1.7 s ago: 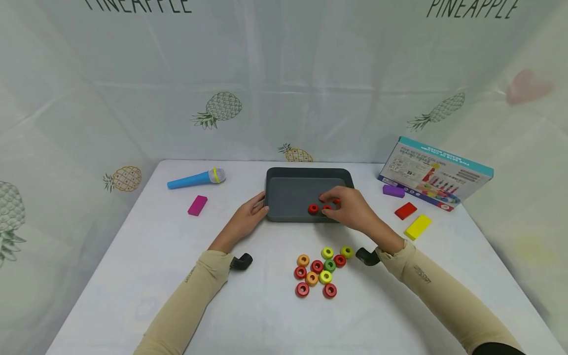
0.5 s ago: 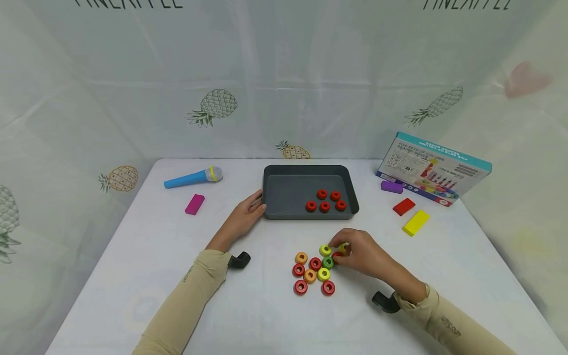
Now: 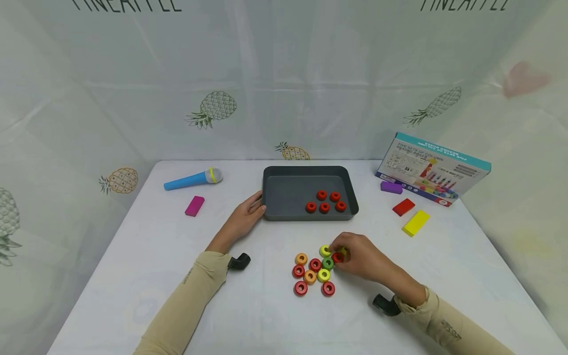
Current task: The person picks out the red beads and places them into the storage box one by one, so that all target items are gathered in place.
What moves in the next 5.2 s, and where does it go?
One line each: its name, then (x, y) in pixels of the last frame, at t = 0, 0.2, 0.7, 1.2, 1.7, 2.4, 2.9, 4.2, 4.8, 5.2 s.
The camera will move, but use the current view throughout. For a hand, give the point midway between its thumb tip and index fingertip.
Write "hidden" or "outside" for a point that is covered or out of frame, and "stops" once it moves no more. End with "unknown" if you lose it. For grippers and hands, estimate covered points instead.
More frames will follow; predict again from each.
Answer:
red ring bead: (337, 258) (338, 258) (337, 258) (333, 242) (323, 220) (314, 205) (311, 196) stops
right hand: (334, 263) (335, 264) (336, 264) (332, 248) (321, 225) (315, 207) (310, 197) (309, 196) (309, 215) (312, 240)

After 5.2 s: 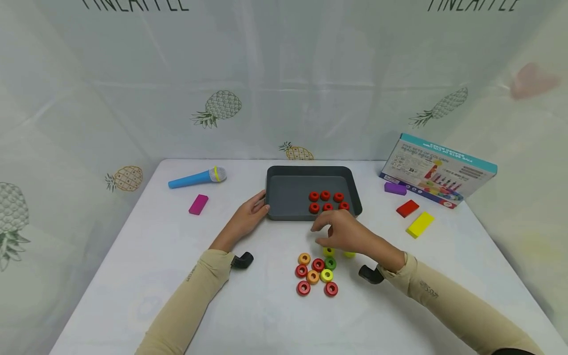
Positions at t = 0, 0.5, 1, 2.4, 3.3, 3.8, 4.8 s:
red ring bead: (318, 264) (318, 264) (318, 264) (314, 244) (304, 207) (301, 200) (297, 202)
right hand: (315, 240) (316, 268) (315, 273) (312, 250) (302, 212) (299, 202) (297, 205)

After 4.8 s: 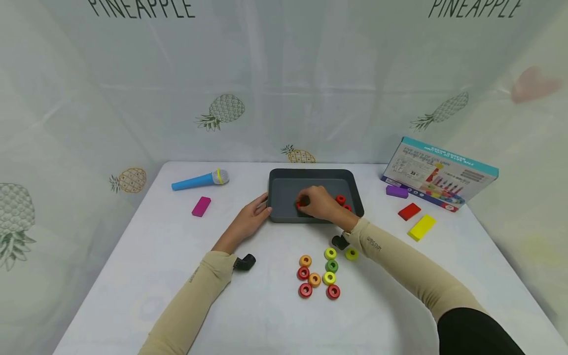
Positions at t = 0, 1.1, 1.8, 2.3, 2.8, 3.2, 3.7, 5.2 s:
red ring bead: (304, 273) (304, 273) (304, 273) (303, 273) (303, 274) (303, 266) (298, 235) (305, 193)
right hand: (299, 207) (297, 234) (301, 274) (300, 283) (301, 283) (301, 276) (296, 241) (303, 194)

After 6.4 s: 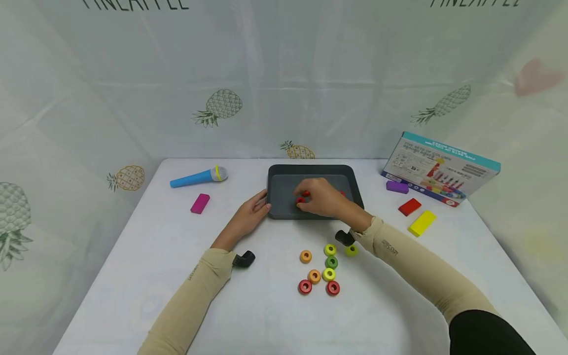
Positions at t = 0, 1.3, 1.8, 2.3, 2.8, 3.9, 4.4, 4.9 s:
red ring bead: (304, 287) (304, 287) (306, 289) (306, 280) (303, 236) (284, 203) stops
right hand: (297, 202) (304, 303) (305, 301) (304, 291) (300, 246) (284, 206) (283, 209) (284, 202)

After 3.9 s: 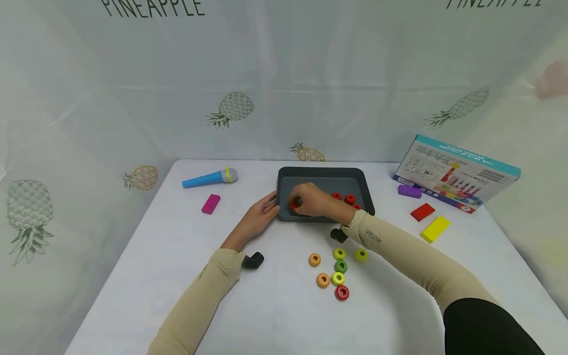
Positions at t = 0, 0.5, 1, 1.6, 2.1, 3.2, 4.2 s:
red ring bead: (342, 292) (342, 292) (342, 292) (342, 292) (342, 292) (343, 292) (321, 231)
right hand: (293, 208) (292, 211) (293, 204) (307, 222) (327, 258) (341, 302) (321, 237)

